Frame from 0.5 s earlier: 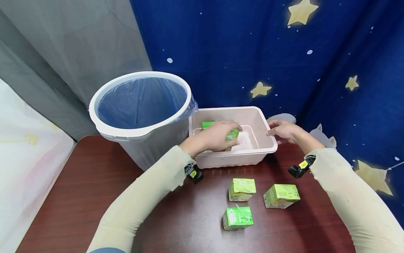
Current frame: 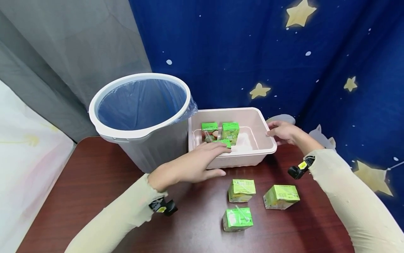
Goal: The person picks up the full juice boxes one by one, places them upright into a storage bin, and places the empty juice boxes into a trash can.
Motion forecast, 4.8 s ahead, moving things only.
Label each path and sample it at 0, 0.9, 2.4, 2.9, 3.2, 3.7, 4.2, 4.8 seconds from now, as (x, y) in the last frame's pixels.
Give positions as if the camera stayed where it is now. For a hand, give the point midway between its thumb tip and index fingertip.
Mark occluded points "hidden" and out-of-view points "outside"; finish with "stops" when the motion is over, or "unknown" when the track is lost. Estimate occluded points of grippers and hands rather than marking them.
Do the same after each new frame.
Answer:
left hand: (224, 163) (130, 171) (91, 103) unknown
right hand: (261, 132) (261, 132) (262, 131) (273, 132) (274, 146) (276, 180) (275, 192) (270, 194)

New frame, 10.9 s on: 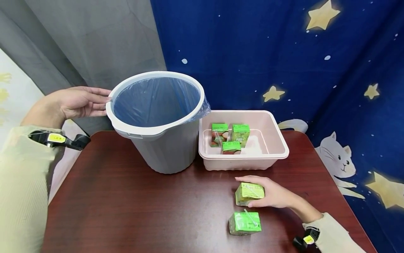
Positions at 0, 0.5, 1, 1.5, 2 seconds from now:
yellow-green juice box: (249, 194) (252, 194) (262, 181) (262, 160) (248, 129)
right hand: (239, 192) (240, 190) (250, 175) (249, 152) (232, 122)

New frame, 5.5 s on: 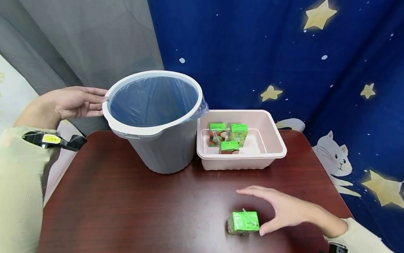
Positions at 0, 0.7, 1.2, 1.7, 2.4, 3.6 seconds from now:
bright green juice box with straw: (243, 223) (243, 223) (241, 222) (243, 219) (254, 191) (227, 122)
right hand: (245, 212) (235, 223) (232, 224) (232, 214) (241, 183) (211, 112)

